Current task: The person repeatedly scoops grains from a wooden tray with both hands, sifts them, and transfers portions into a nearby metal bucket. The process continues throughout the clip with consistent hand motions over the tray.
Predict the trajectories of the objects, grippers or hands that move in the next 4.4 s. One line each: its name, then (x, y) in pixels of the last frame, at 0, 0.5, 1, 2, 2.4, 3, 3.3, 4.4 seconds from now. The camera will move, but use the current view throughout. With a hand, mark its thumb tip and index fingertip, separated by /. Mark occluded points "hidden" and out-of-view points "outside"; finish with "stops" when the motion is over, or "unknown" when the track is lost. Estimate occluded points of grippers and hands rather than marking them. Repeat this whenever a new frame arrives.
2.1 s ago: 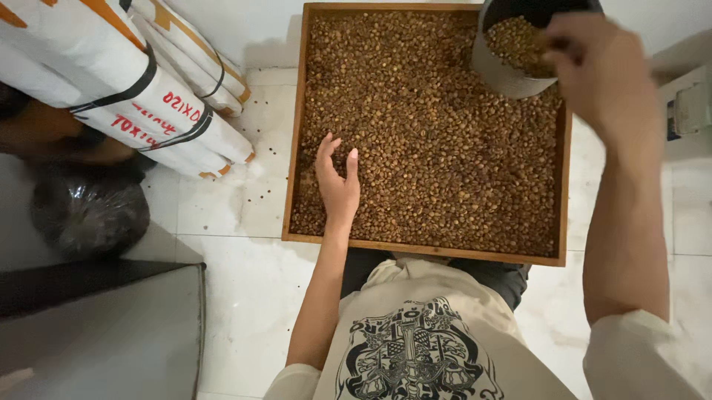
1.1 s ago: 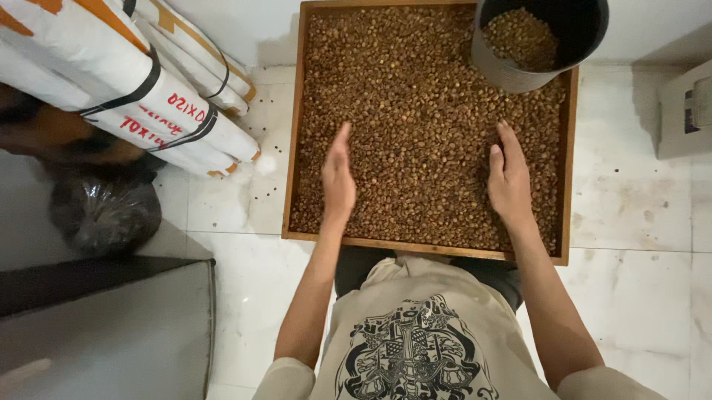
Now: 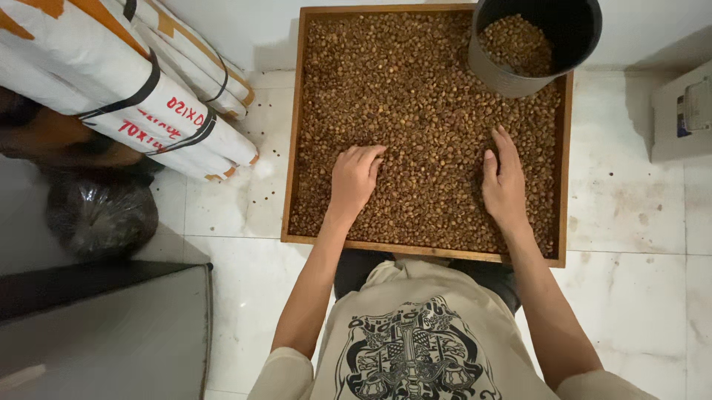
left hand: (379, 158)/(384, 147) (358, 157)/(370, 148) (374, 135)/(377, 129) (386, 112)/(387, 107) (391, 108)/(389, 106) (416, 161)/(413, 137) (362, 114)/(358, 108) (369, 137)/(368, 115)
right hand: (490, 150)/(494, 130) (411, 123)/(403, 104) (418, 126)/(406, 105) (436, 132)/(422, 119) (442, 134)/(428, 121) (436, 159)/(427, 153) (583, 48)/(567, 12) (502, 135)/(500, 115)

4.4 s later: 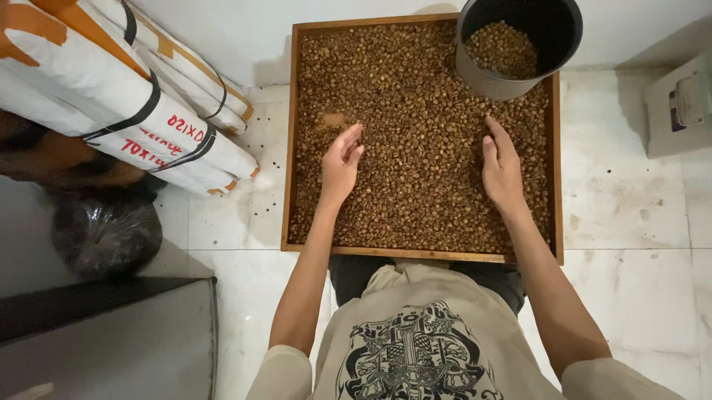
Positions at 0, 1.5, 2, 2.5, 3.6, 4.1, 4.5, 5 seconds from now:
left hand: (362, 144)/(360, 123) (395, 146)/(404, 136) (413, 162)/(411, 143) (335, 109)/(335, 103) (404, 87)/(418, 84) (369, 130)/(376, 124) (378, 132)/(380, 120) (409, 137)/(415, 124)
right hand: (490, 136)/(488, 117) (418, 153)/(416, 139) (421, 162)/(418, 149) (578, 7)/outside (511, 154)/(493, 151) (479, 146)/(474, 137) (430, 151)/(424, 123) (443, 146)/(441, 122)

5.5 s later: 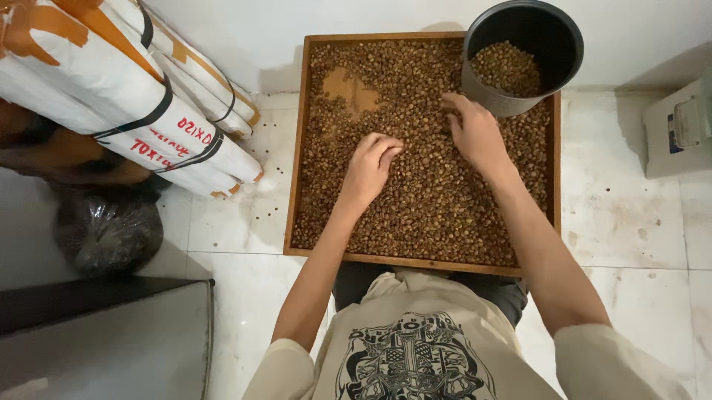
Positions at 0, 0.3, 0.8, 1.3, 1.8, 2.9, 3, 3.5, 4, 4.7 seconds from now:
left hand: (396, 147)/(401, 144) (388, 155)/(388, 151) (418, 167)/(416, 155) (417, 194)/(404, 165) (386, 175)/(385, 165) (409, 165)/(408, 159) (420, 166)/(419, 158) (402, 157)/(402, 157) (389, 166)/(389, 166) (417, 170)/(417, 163)
right hand: (451, 117)/(443, 96) (441, 118)/(435, 102) (427, 162)/(415, 156) (470, 139)/(458, 131) (532, 126)/(526, 111) (454, 162)/(446, 149) (455, 162)/(448, 148) (472, 178)/(465, 164) (448, 140)/(439, 128) (422, 168)/(411, 162)

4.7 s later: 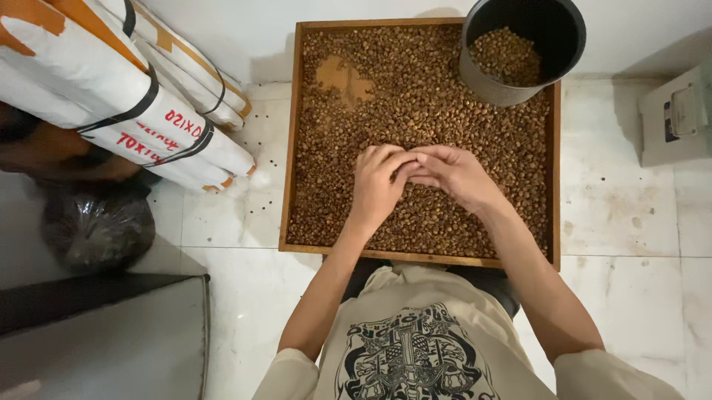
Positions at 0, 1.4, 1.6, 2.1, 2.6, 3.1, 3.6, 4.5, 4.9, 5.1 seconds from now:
left hand: (415, 163)/(415, 155) (386, 141)/(390, 119) (357, 143)/(360, 122) (347, 151)/(349, 130) (363, 151)/(368, 126) (384, 159)/(394, 141) (397, 161)/(402, 152) (394, 149)/(391, 136) (401, 157)/(397, 142) (390, 158)/(386, 146)
right hand: (419, 161)/(408, 154) (482, 148)/(484, 130) (440, 148)/(445, 124) (370, 143)/(377, 118) (424, 157)/(424, 136) (432, 155)/(419, 147) (448, 127)/(437, 117) (415, 152)/(411, 140) (407, 161)/(405, 150) (449, 140)/(442, 133)

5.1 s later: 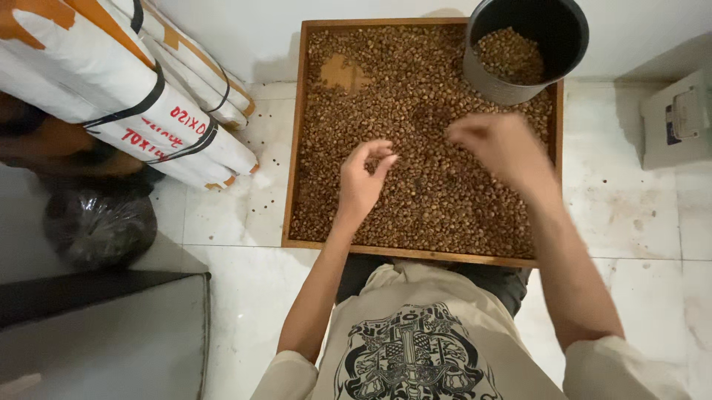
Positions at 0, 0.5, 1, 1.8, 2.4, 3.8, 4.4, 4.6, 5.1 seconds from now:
left hand: (394, 155)/(390, 143) (370, 156)/(368, 146) (362, 157)/(359, 148) (404, 157)/(411, 147) (379, 155)/(373, 149) (361, 168)/(365, 148) (373, 165)/(377, 150) (367, 156)/(370, 143) (349, 153)/(353, 145)
right hand: (453, 136)/(446, 130) (530, 118)/(530, 100) (406, 172)/(399, 145) (454, 163)/(450, 146) (428, 135)/(423, 112) (549, 44)/(539, 33) (452, 151)/(446, 142) (402, 179)/(398, 163) (370, 189)/(362, 172)

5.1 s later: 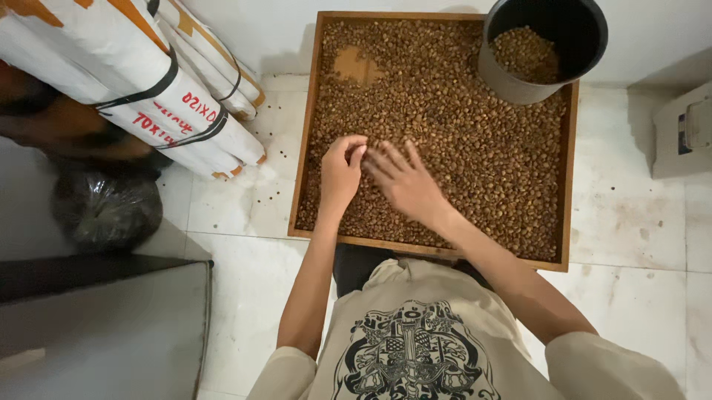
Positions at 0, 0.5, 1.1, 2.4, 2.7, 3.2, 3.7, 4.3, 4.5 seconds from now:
left hand: (360, 144)/(365, 136) (376, 148)/(382, 141) (377, 151)/(381, 137) (417, 156)/(415, 127) (413, 164)/(405, 135) (383, 150)/(375, 130) (370, 140)/(364, 127) (389, 158)/(389, 152) (407, 167)/(403, 159)
right hand: (379, 182)/(372, 165) (451, 144)/(448, 130) (415, 150)/(407, 139) (418, 154)/(414, 146) (468, 133)/(460, 121) (589, 73)/(576, 68) (426, 144)/(427, 119) (460, 156)/(459, 139) (446, 161)/(441, 149)

